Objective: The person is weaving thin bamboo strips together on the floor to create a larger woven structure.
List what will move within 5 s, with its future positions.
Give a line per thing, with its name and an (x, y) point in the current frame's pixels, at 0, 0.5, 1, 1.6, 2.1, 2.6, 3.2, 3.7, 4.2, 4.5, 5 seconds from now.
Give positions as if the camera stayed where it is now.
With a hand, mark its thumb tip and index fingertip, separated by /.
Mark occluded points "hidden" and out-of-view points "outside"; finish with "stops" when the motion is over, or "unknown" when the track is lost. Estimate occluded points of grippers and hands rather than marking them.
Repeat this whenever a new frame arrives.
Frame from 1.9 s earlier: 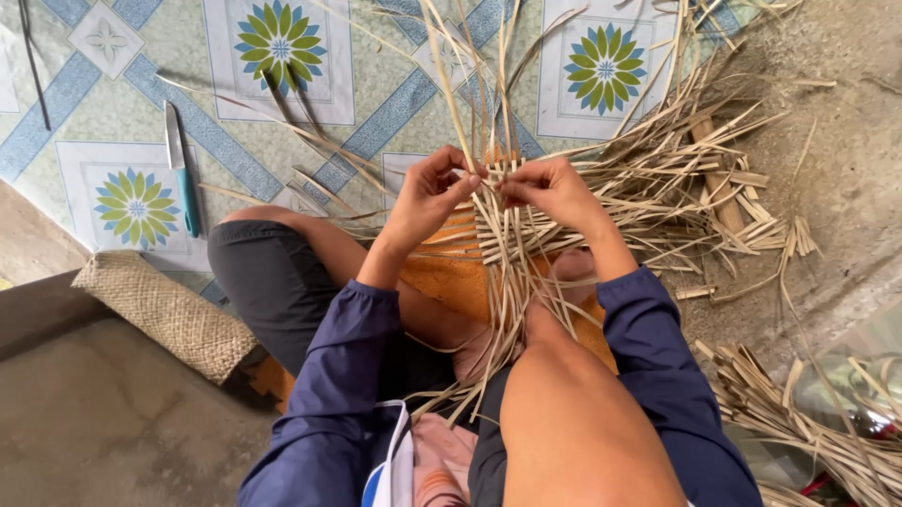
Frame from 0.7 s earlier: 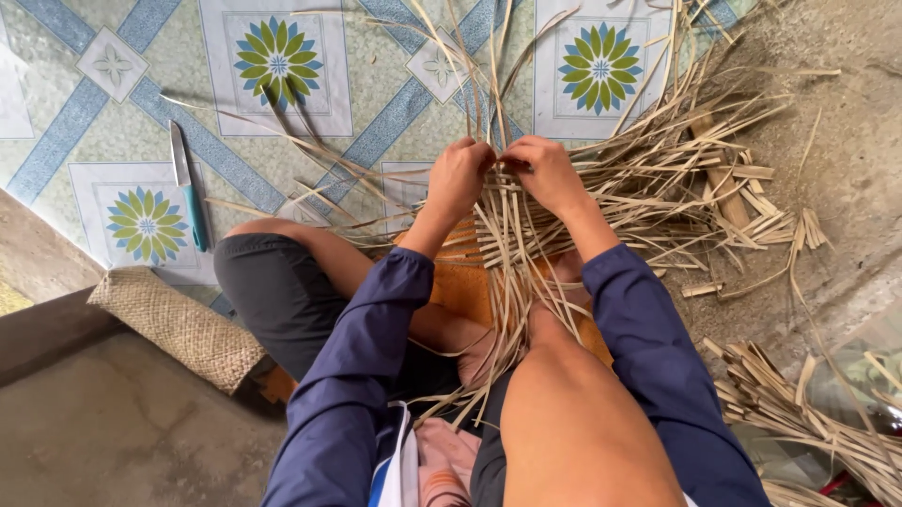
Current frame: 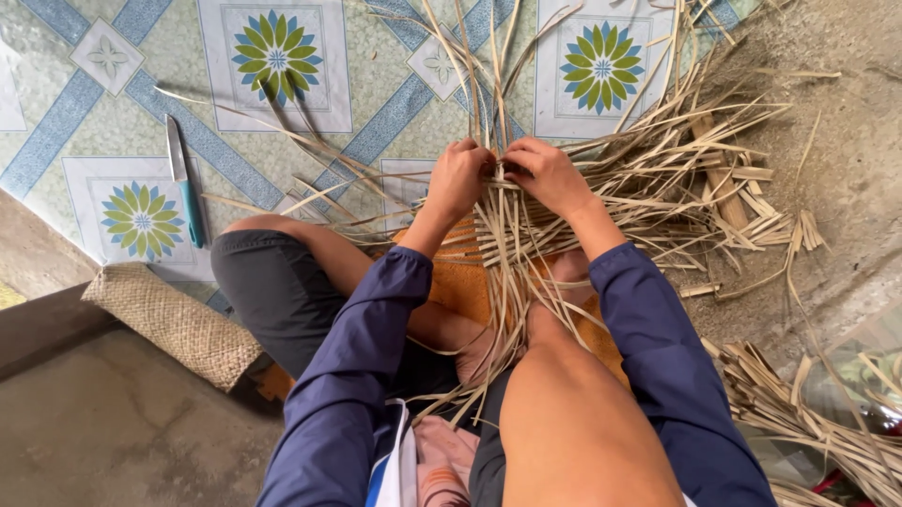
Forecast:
left hand: (487, 164)/(490, 170) (492, 167)/(493, 173) (491, 166)/(489, 172) (491, 158)/(487, 156) (495, 164)/(494, 158) (488, 159)/(495, 159) (483, 173)/(481, 178) (485, 179)/(489, 174) (486, 167)/(465, 143) (491, 170)/(479, 162) (492, 167)/(491, 160)
right hand: (506, 177)/(503, 160) (507, 169)/(504, 165) (504, 166)/(501, 164) (503, 158)/(501, 155) (504, 159)/(500, 155) (506, 159)/(502, 153) (501, 157)/(502, 156) (566, 155)/(531, 148) (506, 180)/(500, 161) (497, 183)/(499, 157) (505, 163)/(501, 157)

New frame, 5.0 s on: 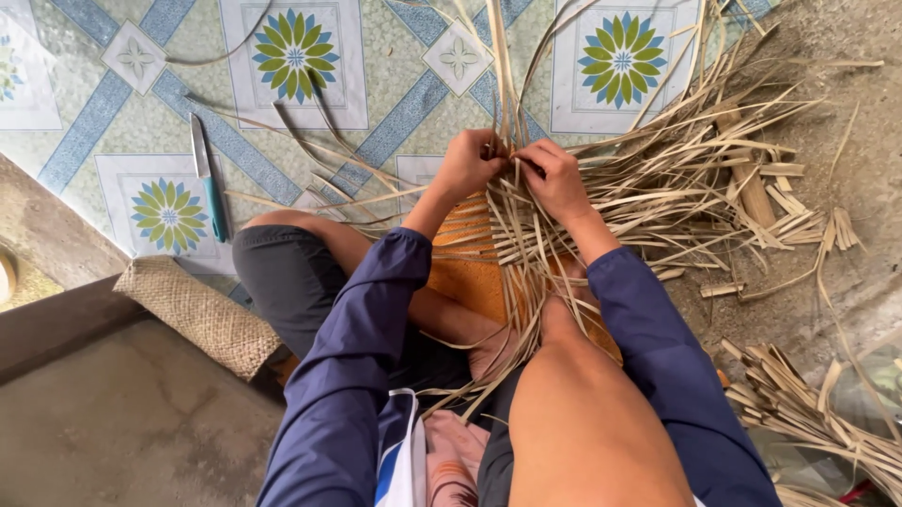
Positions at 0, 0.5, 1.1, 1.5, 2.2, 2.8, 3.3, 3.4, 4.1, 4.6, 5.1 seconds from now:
left hand: (505, 164)/(504, 158) (507, 159)/(506, 160) (517, 162)/(511, 160) (514, 164)/(509, 163) (515, 157)/(512, 163) (515, 163)/(512, 166) (522, 163)/(515, 165) (520, 162)/(517, 164) (524, 162)/(522, 161) stops
right hand: (518, 161)/(513, 155) (517, 151)/(515, 148) (507, 172)/(508, 173) (528, 156)/(522, 148) (529, 174)/(526, 173) (531, 169)/(524, 167) (534, 144)/(531, 132) (530, 160)/(531, 155) (547, 175)/(540, 151) (537, 176)/(534, 165) (527, 166)/(526, 154)

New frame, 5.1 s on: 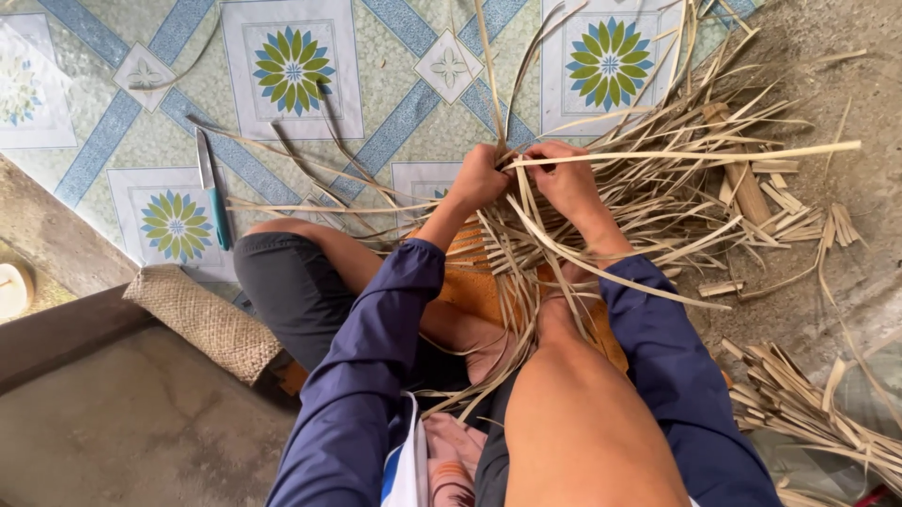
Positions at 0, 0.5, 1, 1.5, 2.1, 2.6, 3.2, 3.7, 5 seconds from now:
left hand: (522, 178)/(526, 171) (521, 176)/(518, 173) (506, 175)/(497, 163) (488, 182)/(483, 175) (485, 177)/(480, 178) (486, 186)/(484, 174) (480, 195)/(480, 176) (475, 186)/(479, 176) (477, 190)/(485, 184)
right hand: (524, 175)/(523, 163) (571, 87)/(565, 104) (494, 199)/(498, 191) (497, 201)/(491, 180) (499, 171)/(492, 164) (484, 198)/(489, 186) (487, 194)/(488, 190) (488, 184)/(488, 186) (481, 180)/(491, 175)

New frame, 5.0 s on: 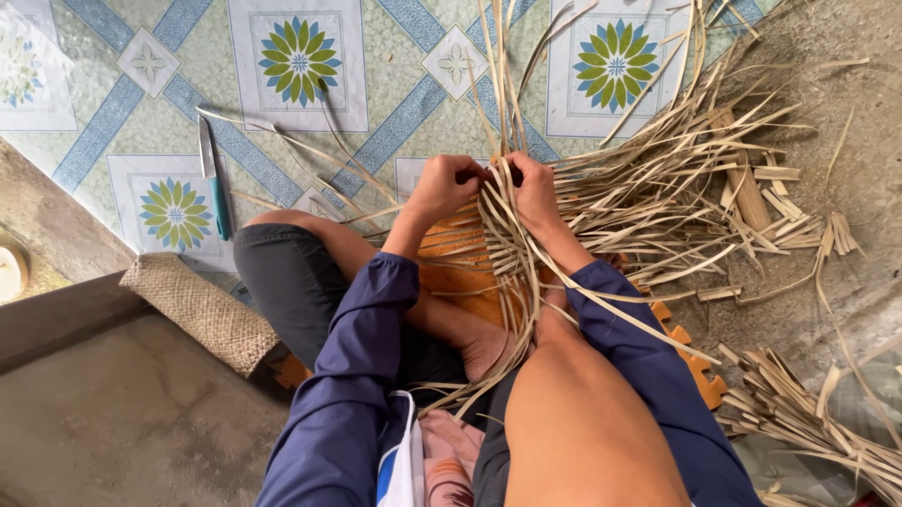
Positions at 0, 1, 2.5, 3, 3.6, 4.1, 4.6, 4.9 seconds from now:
partly woven bamboo strip mat: (517, 230) (515, 218) (502, 223) (500, 226) (498, 227) (496, 227) (497, 226) (490, 229)
left hand: (479, 184)/(487, 178) (485, 95)/(471, 96) (465, 254)/(473, 245) (459, 278)/(459, 253) (458, 261)/(458, 248) (453, 241)/(453, 207) (448, 218)/(456, 178) (506, 236)/(484, 175)
right hand: (484, 175)/(494, 169) (486, 232)/(478, 221) (506, 243)/(495, 199) (504, 250)/(493, 204) (503, 251)/(493, 205) (501, 251)/(492, 206) (501, 253)/(491, 208) (495, 265)/(490, 217)

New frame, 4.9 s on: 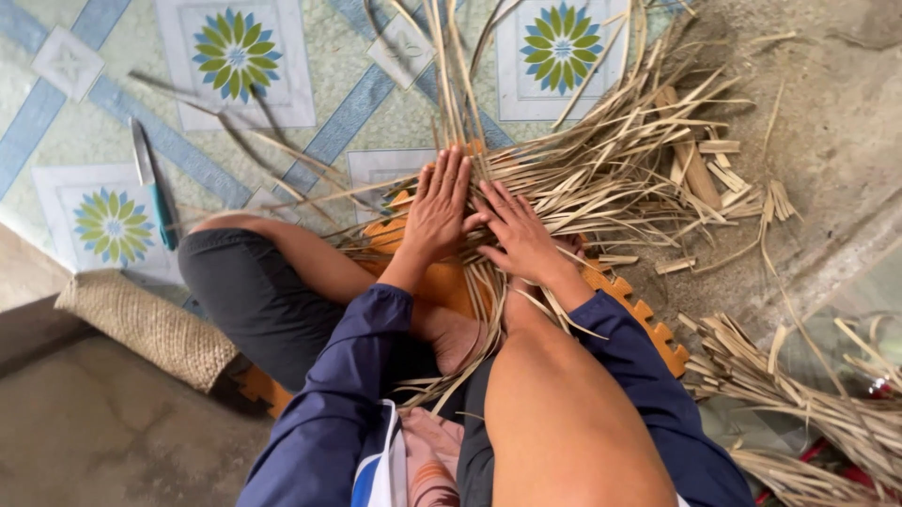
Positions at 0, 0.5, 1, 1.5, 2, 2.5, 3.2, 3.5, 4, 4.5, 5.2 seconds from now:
partly woven bamboo strip mat: (476, 214) (525, 200) stops
long single bamboo strip: hidden hidden hidden hidden (725, 294) outside (501, 182) (594, 175) (647, 177) (692, 193) (574, 105)
thick bundle of bamboo strips: (810, 397) (810, 397) outside outside outside outside outside stops
left hand: (493, 220)/(468, 159) (508, 206)/(491, 164) (530, 169)/(547, 159) (752, 315)/(799, 325) (665, 261)/(676, 258) (258, 34)/(265, 29) (514, 198)/(517, 211) (516, 289)/(514, 292) (487, 342)/(479, 351) (466, 375)/(462, 378) (555, 139)/(573, 136)
right hand: (483, 250)/(475, 202) outside outside (890, 392)/(871, 400) (859, 357)/(851, 372) unknown

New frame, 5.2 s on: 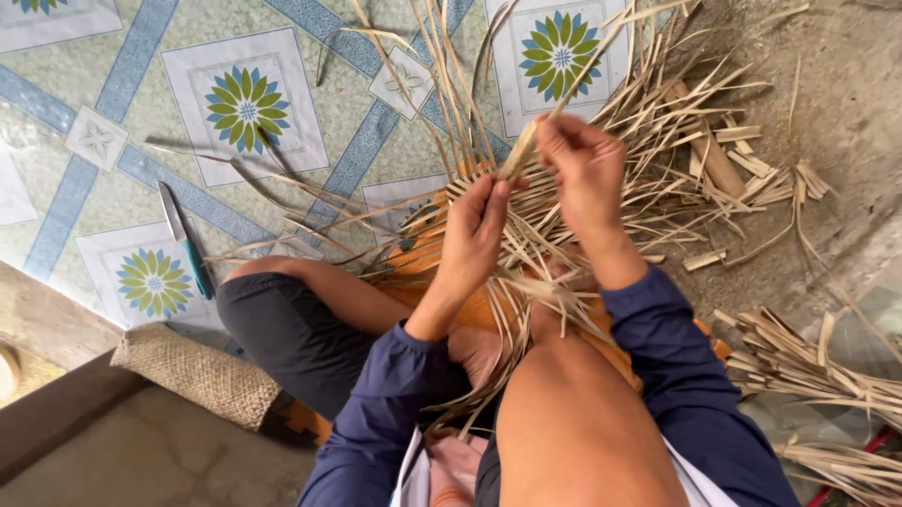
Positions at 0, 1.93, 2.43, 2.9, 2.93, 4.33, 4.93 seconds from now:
knife with teal handle: (185, 239) (185, 239) (185, 239) (185, 239) (185, 239) (483, 219) (171, 243)
long single bamboo strip: (521, 152) (585, 233) (668, 317) (604, 224) (602, 220) (401, 204) (369, 221)
left hand: (507, 187)/(525, 181) (334, 284)/(332, 278) (425, 350)/(412, 371) (394, 248)/(395, 232) (400, 246)/(405, 227) (481, 236)/(495, 243) (179, 251)/(193, 245)

